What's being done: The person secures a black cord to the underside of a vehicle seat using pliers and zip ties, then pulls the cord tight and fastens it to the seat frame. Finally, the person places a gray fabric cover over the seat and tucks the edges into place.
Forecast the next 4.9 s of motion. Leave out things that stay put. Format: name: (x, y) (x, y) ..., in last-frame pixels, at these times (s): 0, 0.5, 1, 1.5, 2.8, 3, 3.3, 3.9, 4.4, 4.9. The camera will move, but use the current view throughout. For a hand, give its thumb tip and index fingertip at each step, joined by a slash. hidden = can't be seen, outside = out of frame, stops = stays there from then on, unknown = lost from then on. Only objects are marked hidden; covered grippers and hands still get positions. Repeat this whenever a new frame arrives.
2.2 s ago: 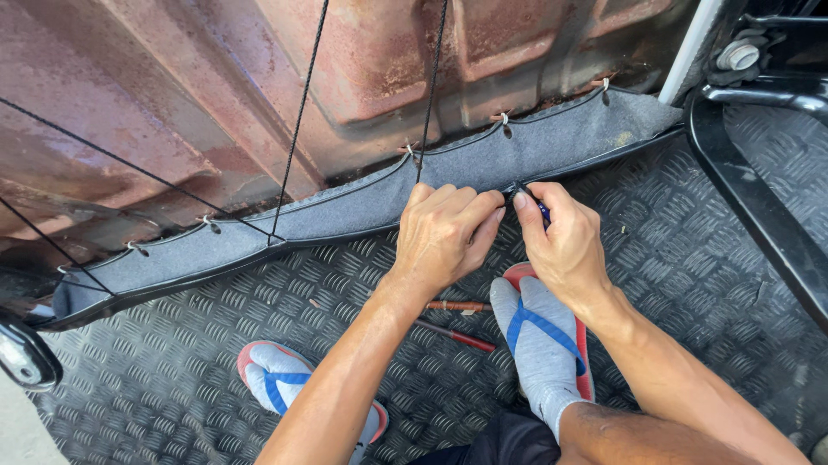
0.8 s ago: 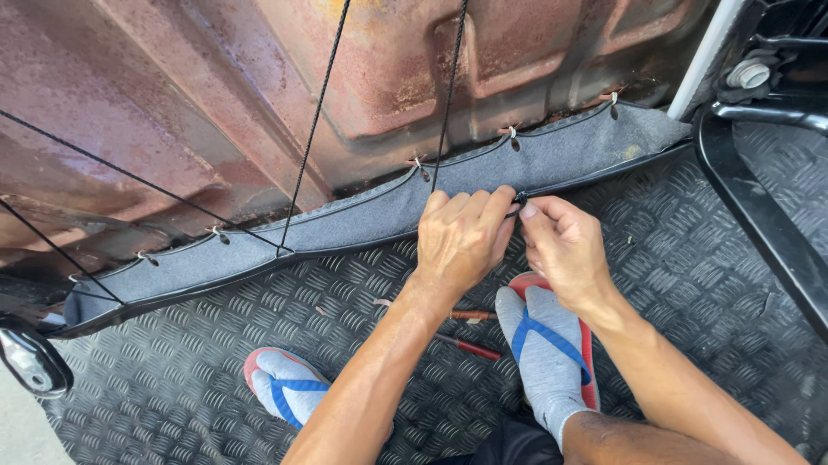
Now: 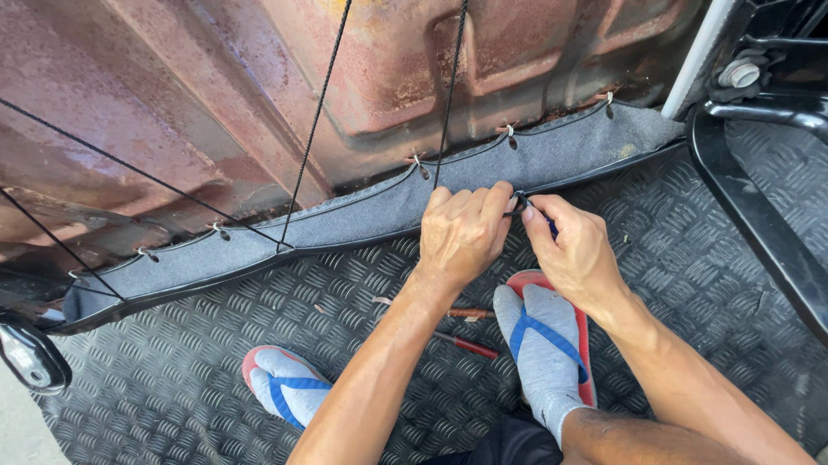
blue-handled thread snips: (543, 220) (537, 227) (577, 251) hidden (591, 250) stops
black cord: (442, 142) (443, 139) (474, 130) (474, 117) outside outside (525, 65) (527, 78) (529, 60) (531, 43)
left hand: (510, 210)/(507, 194) (520, 192)/(506, 198) (539, 177)/(534, 179) (532, 183)/(531, 175) (531, 124)/(513, 129) (538, 131)/(520, 137) (523, 163)/(513, 156) (525, 169)/(519, 164) (535, 142)/(525, 140) (524, 133)/(520, 122)
right hand: (528, 211)/(526, 203) (520, 209)/(520, 206) (557, 238)/(565, 215) (538, 187)/(530, 187) (660, 58)/(654, 108) outside/(676, 30) outside/(691, 37) outside/(659, 6) outside outside

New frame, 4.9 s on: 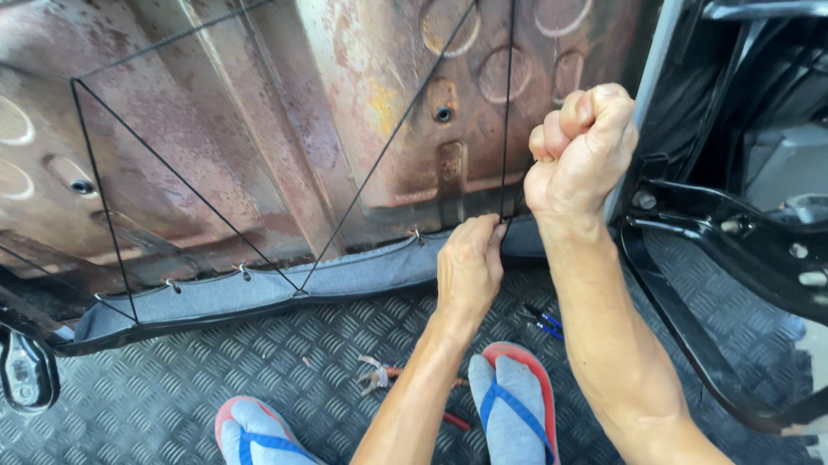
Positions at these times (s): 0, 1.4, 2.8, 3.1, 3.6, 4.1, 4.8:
black cord: (505, 168) (500, 190) (503, 192) stops
left hand: (499, 228)/(497, 219) (491, 243)/(488, 239) (491, 243)/(488, 241) (496, 246)/(492, 244) (502, 248)/(495, 249) (507, 274)/(502, 246) (500, 250)/(496, 244)
right hand: (609, 83)/(595, 118) (508, 253)/(507, 235) (511, 260)/(512, 258) (505, 286)/(514, 286) (516, 299)/(524, 297) (520, 257)/(524, 255) (533, 252)/(531, 271)

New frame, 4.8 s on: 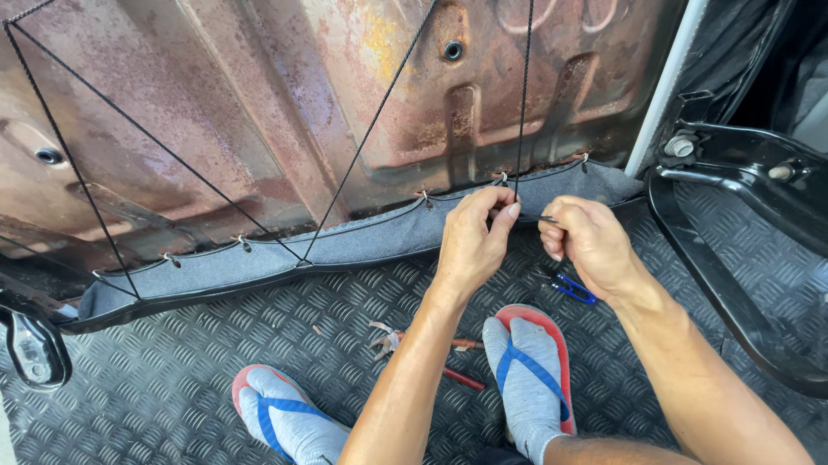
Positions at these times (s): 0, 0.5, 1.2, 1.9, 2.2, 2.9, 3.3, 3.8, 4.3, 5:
black cord: (520, 149) (519, 142) (516, 139) (522, 138) (523, 136) (524, 132) (523, 135) (521, 143) (520, 152) (521, 154)
left hand: (516, 207)/(511, 200) (516, 196)/(510, 196) (516, 199)/(512, 195) (518, 223)/(512, 206) (516, 206)/(509, 200) (507, 202)/(506, 192) (509, 204)/(504, 206) (503, 217)/(501, 213) (512, 217)/(506, 213) (521, 220)/(512, 217)
right hand: (552, 207)/(549, 228) (550, 216)/(536, 228) (556, 230)/(570, 262) (554, 227)/(557, 236) (534, 187)/(533, 176) (523, 199)/(521, 192) (519, 215)/(525, 200) (522, 223)/(531, 222) (528, 242)/(537, 239) (532, 231)/(541, 227)

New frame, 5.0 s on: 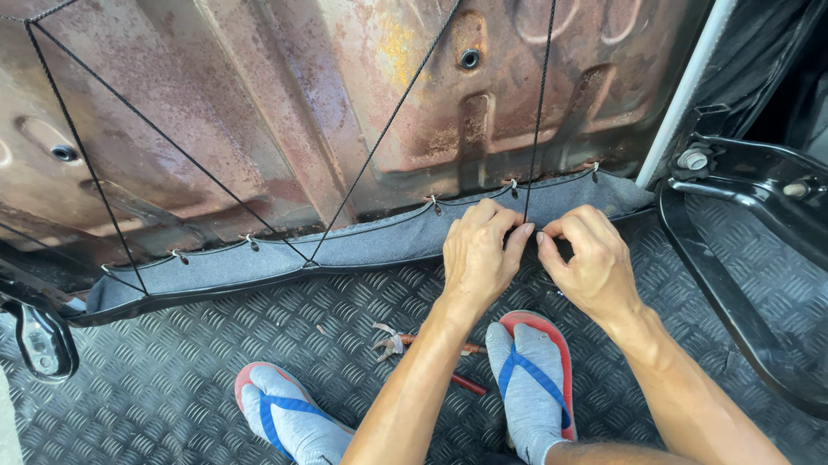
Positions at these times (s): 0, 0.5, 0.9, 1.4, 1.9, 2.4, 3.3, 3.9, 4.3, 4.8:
left hand: (531, 228)/(522, 224) (517, 234)/(513, 226) (509, 239)/(504, 236) (503, 256)/(497, 252) (534, 311)/(537, 303) (520, 221)/(515, 211) (513, 222)/(509, 218) (523, 227)/(511, 224) (526, 229)/(514, 221) (527, 239)/(519, 218)
right hand: (542, 239)/(551, 235) (546, 228)/(550, 225) (539, 223)/(544, 218) (536, 218)/(534, 205) (535, 248)/(526, 251) (537, 209)/(542, 196) (528, 229)/(538, 217) (522, 250)/(528, 240) (521, 262)/(526, 250) (536, 221)/(541, 216)

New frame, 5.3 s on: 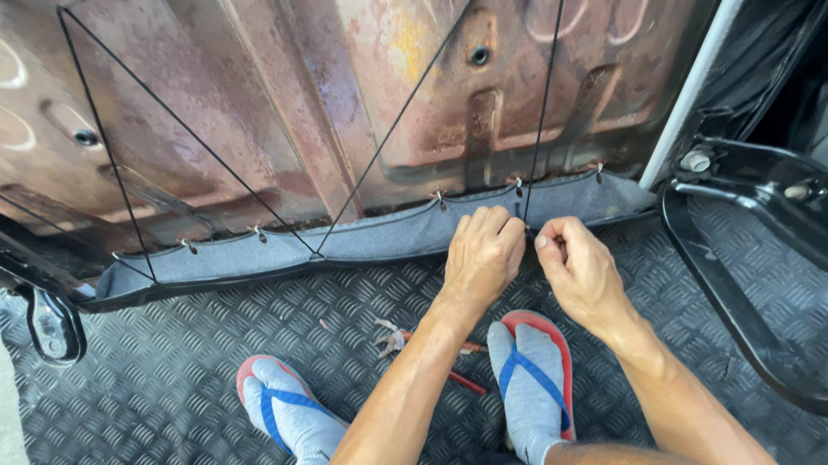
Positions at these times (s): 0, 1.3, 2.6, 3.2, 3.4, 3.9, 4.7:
black cord: (534, 161) (536, 158) (538, 155) (538, 154) (538, 153) (541, 153) (537, 113)
left hand: (525, 237)/(519, 234) (522, 224)/(519, 212) (519, 229)/(518, 218) (519, 231)/(519, 221) (520, 232)/(519, 223) (526, 233)/(522, 223) (510, 163)/(502, 143)
right hand: (544, 235)/(550, 230) (533, 225)/(528, 212) (534, 227)/(536, 217) (528, 227)/(535, 217) (530, 227)/(537, 221) (532, 236)/(545, 241) (540, 273)/(554, 254)

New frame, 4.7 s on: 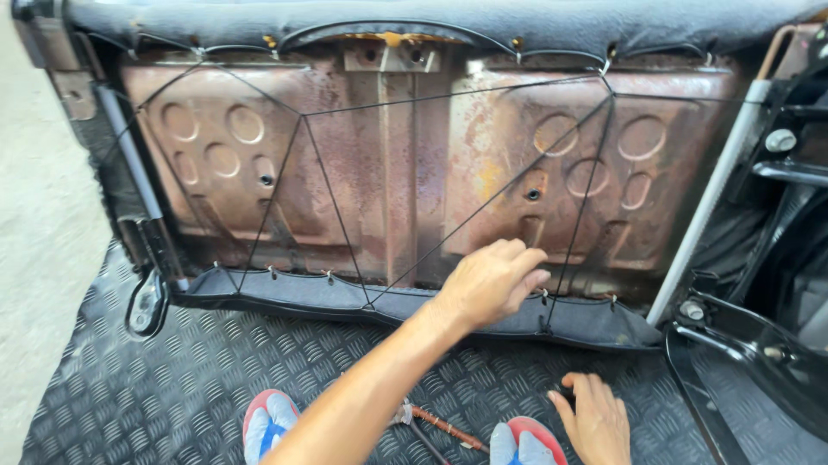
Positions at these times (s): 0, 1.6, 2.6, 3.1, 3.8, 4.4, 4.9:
left hand: (541, 279)/(537, 263) (385, 4)/outside outside (379, 1)/outside outside outside (379, 16)/outside
right hand: (551, 395)/(568, 379) outside outside outside outside (433, 29)/(452, 30) (443, 1)/(442, 0)

